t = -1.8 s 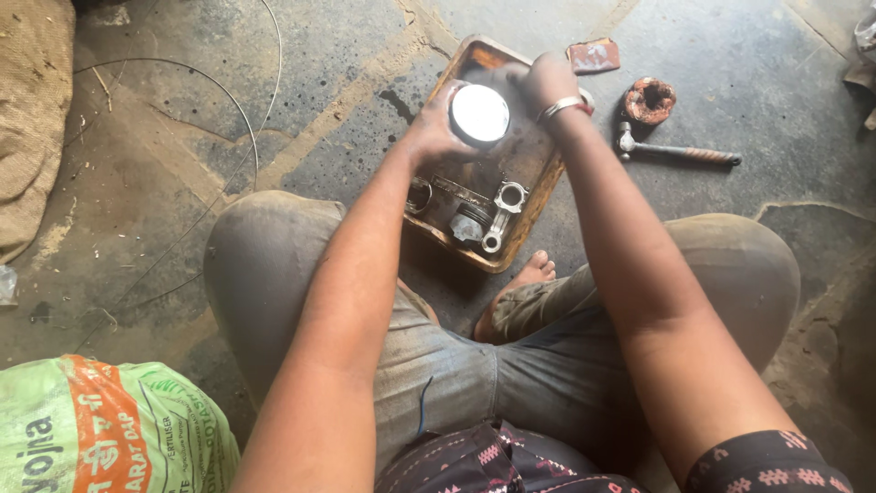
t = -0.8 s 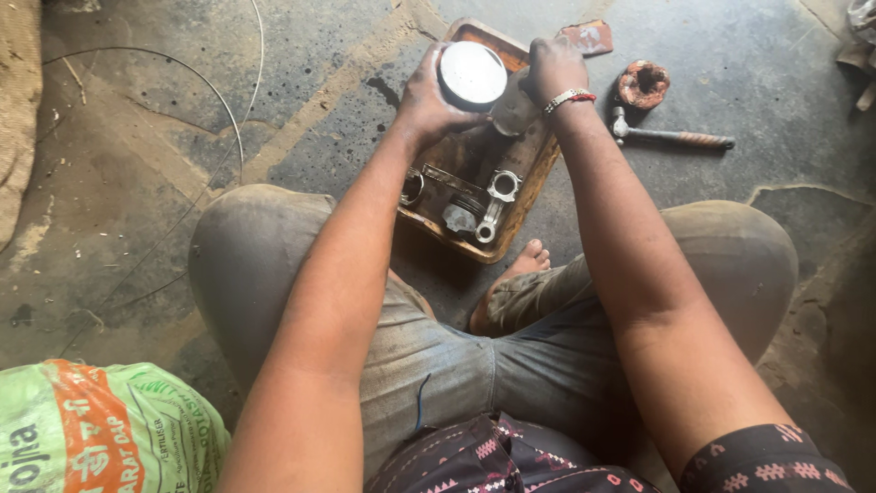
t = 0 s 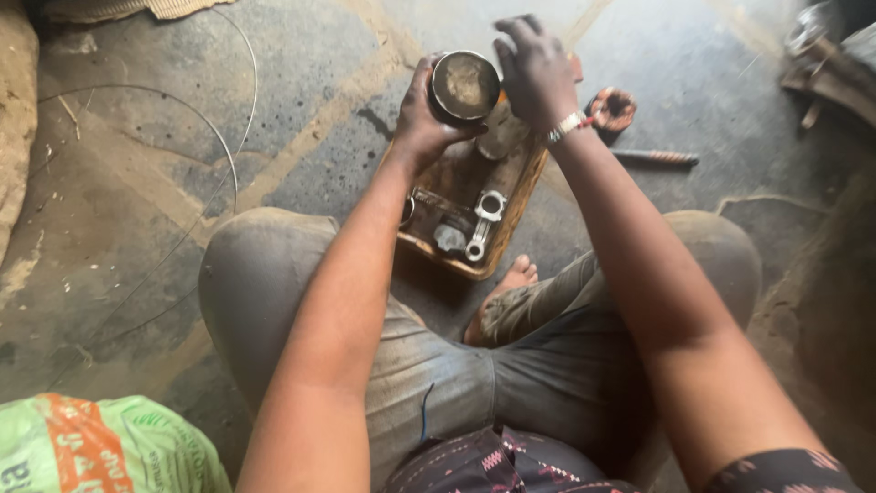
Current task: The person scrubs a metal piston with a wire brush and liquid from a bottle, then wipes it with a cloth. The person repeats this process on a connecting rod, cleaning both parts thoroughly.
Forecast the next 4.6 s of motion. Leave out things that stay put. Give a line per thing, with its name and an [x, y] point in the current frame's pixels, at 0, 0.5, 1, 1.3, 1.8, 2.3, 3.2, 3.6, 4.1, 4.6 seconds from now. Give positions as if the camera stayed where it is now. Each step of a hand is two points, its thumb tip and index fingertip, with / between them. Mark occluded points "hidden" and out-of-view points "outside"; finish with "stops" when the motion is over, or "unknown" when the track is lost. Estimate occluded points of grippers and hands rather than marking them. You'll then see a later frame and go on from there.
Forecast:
metal piston with dark stained crown: [464, 89] [472, 88] [479, 85] [475, 83] [493, 90] [502, 111] [499, 153] [518, 101] [515, 99] [510, 99]
left hand: [488, 130]/[449, 56] [492, 118]/[465, 47] [507, 135]/[477, 42] [500, 136]/[475, 33] [511, 144]/[486, 40] [516, 162]/[512, 59] [476, 209]/[528, 98] [514, 147]/[523, 46] [519, 152]/[513, 38] [512, 154]/[512, 39]
right hand: [500, 42]/[501, 27] [465, 149]/[471, 72] [488, 125]/[486, 75] [531, 86]/[529, 72] [521, 65]/[509, 83] [508, 82]/[529, 69] [489, 154]/[523, 83] [519, 82]/[530, 40] [559, 62]/[526, 38] [560, 61]/[525, 36]

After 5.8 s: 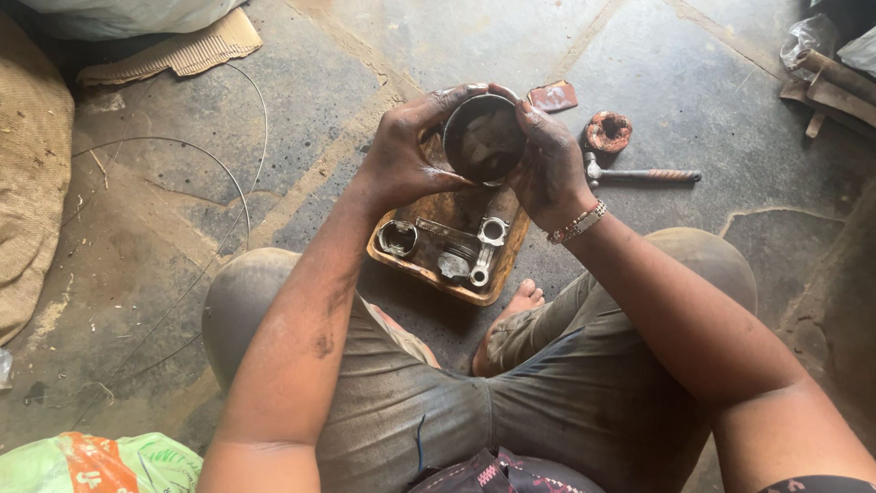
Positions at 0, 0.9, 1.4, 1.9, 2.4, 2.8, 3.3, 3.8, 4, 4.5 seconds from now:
metal piston with dark stained crown: [483, 140] [475, 130] [435, 98] [448, 119] [442, 157] hidden hidden hidden hidden hidden
grey metal piston with ring grooves: [456, 263] [456, 263] [456, 263] [456, 263] [456, 263] [456, 263] [440, 260] [434, 217] [411, 141] [410, 116]
left hand: [484, 186]/[478, 89] [486, 173]/[469, 89] [462, 140]/[420, 69] [460, 155]/[434, 106] [413, 118]/[400, 109] [406, 108]/[383, 83] [416, 89]/[401, 89] [424, 115]/[410, 95] [400, 106]/[410, 121] [407, 98]/[424, 100]
right hand: [524, 105]/[490, 91] [500, 159]/[504, 131] [507, 159]/[503, 158] [467, 142]/[465, 115] [432, 169]/[451, 133] [433, 156]/[448, 126] [433, 249]/[440, 237] [435, 232]/[438, 205] [428, 173]/[442, 134] [501, 99]/[510, 81]

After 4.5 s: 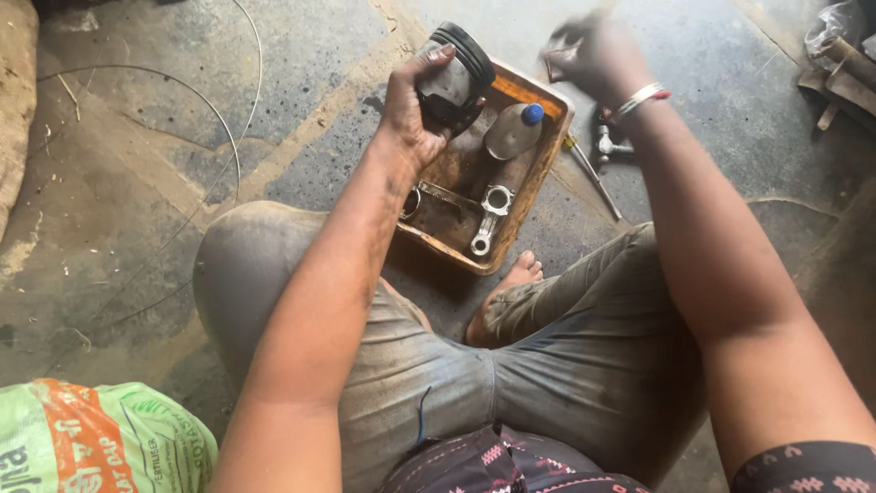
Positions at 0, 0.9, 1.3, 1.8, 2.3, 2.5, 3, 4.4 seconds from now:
grey metal piston with ring grooves: [453, 75] [451, 96] [492, 126] [511, 134] [497, 112] [491, 102] [502, 123] [507, 106]
clear plastic bottle with blue cap: [513, 131] [510, 54] [496, 31] [518, 41] [483, 40] [492, 43] [490, 46] [506, 59]
left hand: [445, 52]/[459, 55] [429, 77]/[435, 86] [475, 99]/[499, 112] [488, 106]/[514, 120] [472, 81]/[511, 84] [459, 72]/[514, 70] [469, 89]/[519, 86] [532, 143]/[499, 65]
right hand: [539, 62]/[549, 41] [521, 70]/[536, 67] [508, 10]/[494, 1] outside/[501, 5] [503, 22]/[483, 13] [507, 18]/[484, 12] [521, 8]/[476, 32] [544, 5]/[497, 35]

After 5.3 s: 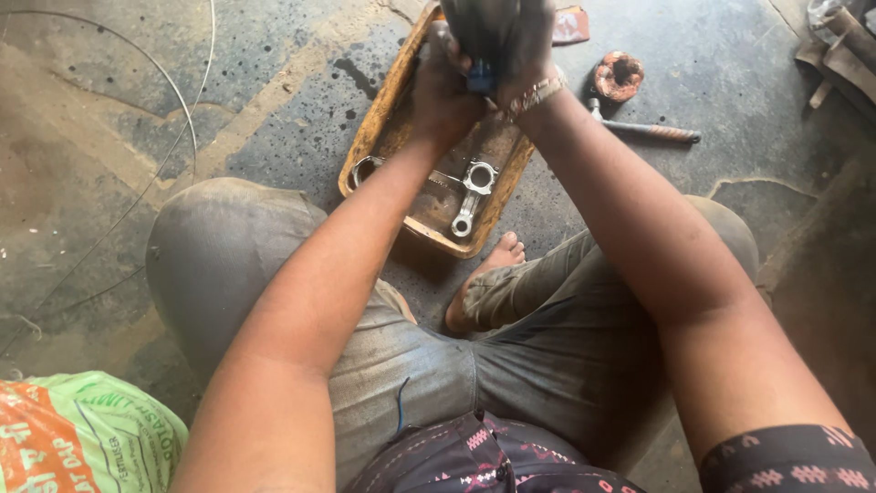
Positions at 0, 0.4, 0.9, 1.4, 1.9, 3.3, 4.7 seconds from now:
grey metal piston with ring grooves: [468, 71] [474, 72] [455, 64] [453, 56] [455, 49] [433, 28] [444, 88]
clear plastic bottle with blue cap: [480, 30] [491, 13] [498, 52] [505, 87] [498, 127] stops
thin flat metal blade: [445, 179] [445, 179] [445, 179] [445, 179] [445, 179] [445, 179] [547, 59]
left hand: [510, 93]/[461, 30] [511, 104]/[463, 49] [465, 104]/[427, 28] [469, 100]/[430, 20] [473, 95]/[438, 18] [454, 73]/outside [466, 125]/[429, 66]
right hand: outside/[474, 1] outside [512, 67]/[509, 17] [516, 37]/[511, 36] [497, 24]/[497, 22] [440, 173]/[439, 169] [553, 81]/[551, 83]

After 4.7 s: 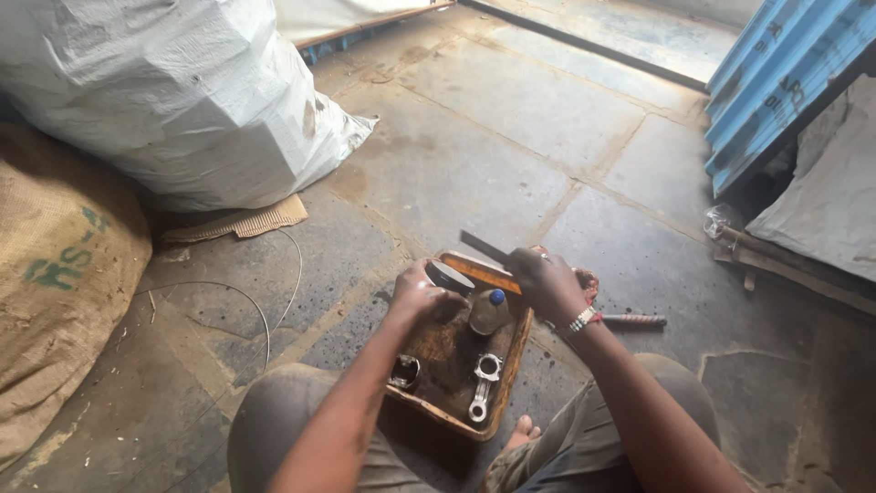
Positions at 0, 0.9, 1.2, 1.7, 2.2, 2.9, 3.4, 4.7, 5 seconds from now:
thin flat metal blade: [493, 252] [486, 267] [507, 248] [493, 285] [496, 300] [490, 278] [489, 268] [474, 278] [473, 270]
left hand: [465, 304]/[437, 270] [472, 316]/[452, 249] [466, 322]/[459, 251] [462, 315]/[454, 247] [466, 318]/[458, 251] [466, 303]/[444, 234] [448, 279]/[451, 247] [412, 274]/[465, 252] [395, 267]/[443, 234]
right hand: [512, 267]/[512, 269] [508, 275]/[510, 286] [527, 270]/[525, 277] [507, 293]/[524, 304] [510, 297]/[523, 305] [510, 281]/[520, 294] [518, 268]/[517, 263] [492, 259]/[496, 264] [499, 260]/[504, 266]

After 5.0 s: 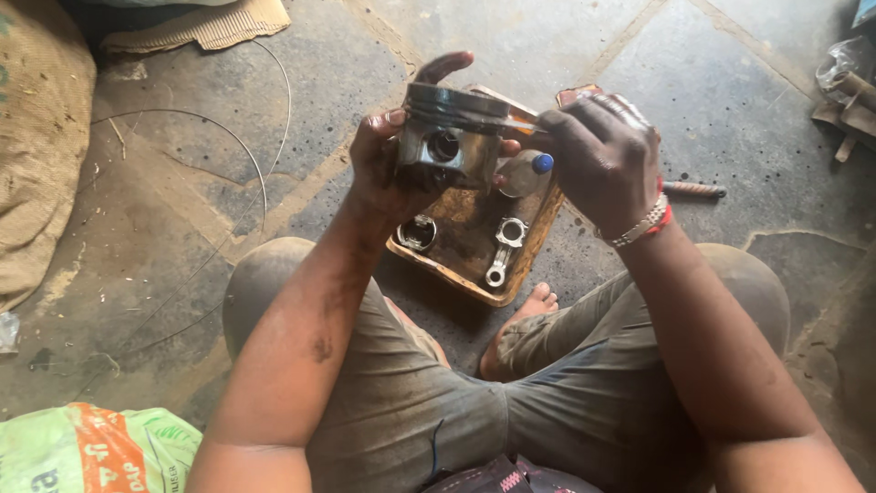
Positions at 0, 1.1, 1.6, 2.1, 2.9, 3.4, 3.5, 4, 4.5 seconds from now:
grey metal piston with ring grooves: [452, 136] [480, 159] [474, 155] [500, 168] [498, 158] [488, 143] [487, 139] [484, 145] [465, 144]
thin flat metal blade: [504, 126] [523, 143] [527, 154] [533, 163] [545, 155] [548, 127] [538, 120] [442, 136] [524, 142]
left hand: [394, 120]/[469, 67] [481, 170]/[477, 148] [434, 156]/[489, 111] [499, 199]/[488, 114] [493, 191]/[502, 122] [492, 165]/[486, 104] [488, 163]/[482, 103] [520, 178]/[492, 110] [478, 166]/[457, 105]
right hand: [547, 114]/[553, 123] [557, 141]/[567, 152] [569, 150]/[583, 153] [580, 152]/[594, 165] [596, 138]/[596, 162] [586, 126]/[596, 148] [580, 127]/[589, 150] [520, 145]/[527, 156] [569, 144]/[580, 160]

